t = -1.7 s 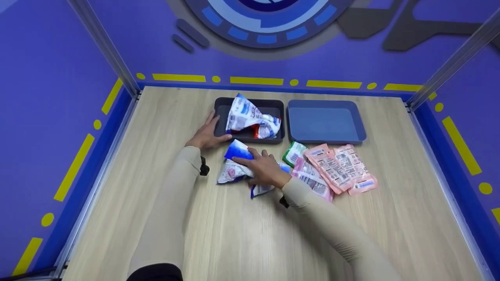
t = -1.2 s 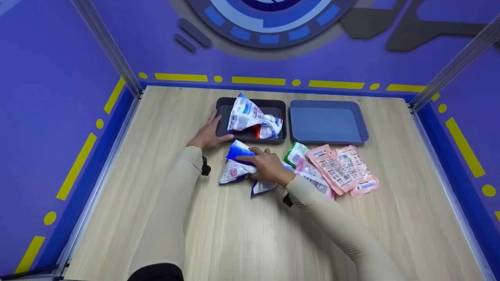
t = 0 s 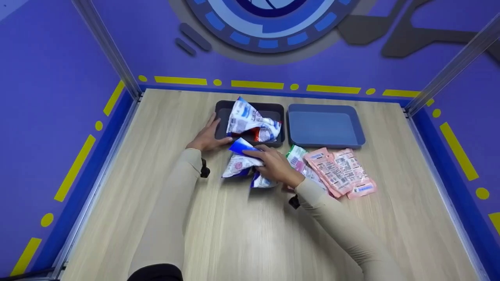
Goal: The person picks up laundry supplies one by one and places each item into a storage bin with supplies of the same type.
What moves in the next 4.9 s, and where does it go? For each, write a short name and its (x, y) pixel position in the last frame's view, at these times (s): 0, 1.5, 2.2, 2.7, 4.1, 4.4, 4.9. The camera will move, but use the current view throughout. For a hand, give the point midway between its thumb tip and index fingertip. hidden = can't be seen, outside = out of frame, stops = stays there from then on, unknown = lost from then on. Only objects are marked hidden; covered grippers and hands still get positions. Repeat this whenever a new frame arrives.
blue and white detergent bag: (251, 162) (256, 133) (256, 123) (254, 118) stops
right hand: (253, 161) (260, 132) (262, 122) (259, 116) (248, 112) (248, 114) (247, 117)

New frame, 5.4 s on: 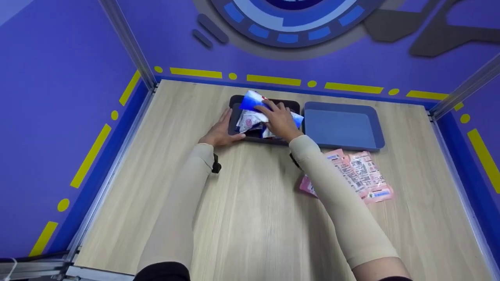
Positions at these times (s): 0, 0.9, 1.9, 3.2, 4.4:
right hand: (261, 117) (259, 120) (259, 121) (285, 129) (327, 145)

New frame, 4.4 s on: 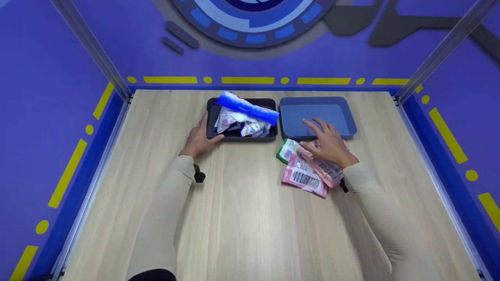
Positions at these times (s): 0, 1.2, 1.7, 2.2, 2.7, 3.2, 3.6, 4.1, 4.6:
peach-pink laundry packet: (337, 168) (337, 168) (337, 168) (337, 168) (337, 168) (337, 168) (337, 168) (345, 161) (348, 162)
left hand: (218, 127) (218, 125) (223, 115) (248, 108) (276, 113) (291, 115) (295, 122) (293, 126) (290, 128)
right hand: (304, 136) (327, 145) (332, 147) (334, 150) (336, 154) (335, 155) (335, 157) (337, 157) (340, 159)

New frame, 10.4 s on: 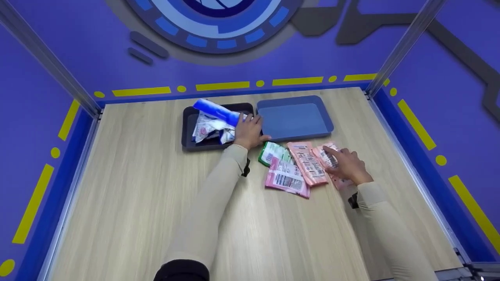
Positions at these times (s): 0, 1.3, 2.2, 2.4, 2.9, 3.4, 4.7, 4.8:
peach-pink laundry packet: (334, 163) (335, 160) (336, 157) (337, 156) (338, 151) (338, 148) (331, 132) (330, 130)
right hand: (327, 161) (334, 160) (336, 159) (337, 157) (338, 152) (337, 149) (331, 134) (330, 133)

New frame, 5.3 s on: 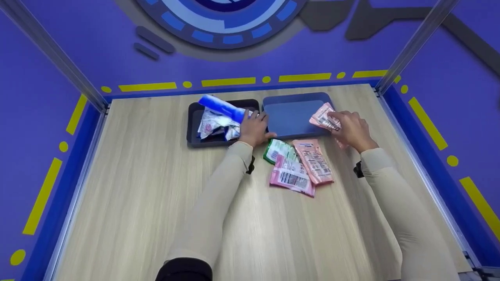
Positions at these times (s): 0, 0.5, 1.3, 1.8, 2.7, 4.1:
peach-pink laundry packet: (332, 123) (328, 120) (321, 115) (319, 111) (310, 108) (304, 113)
right hand: (333, 127) (328, 123) (322, 118) (320, 115) (310, 111) (306, 116)

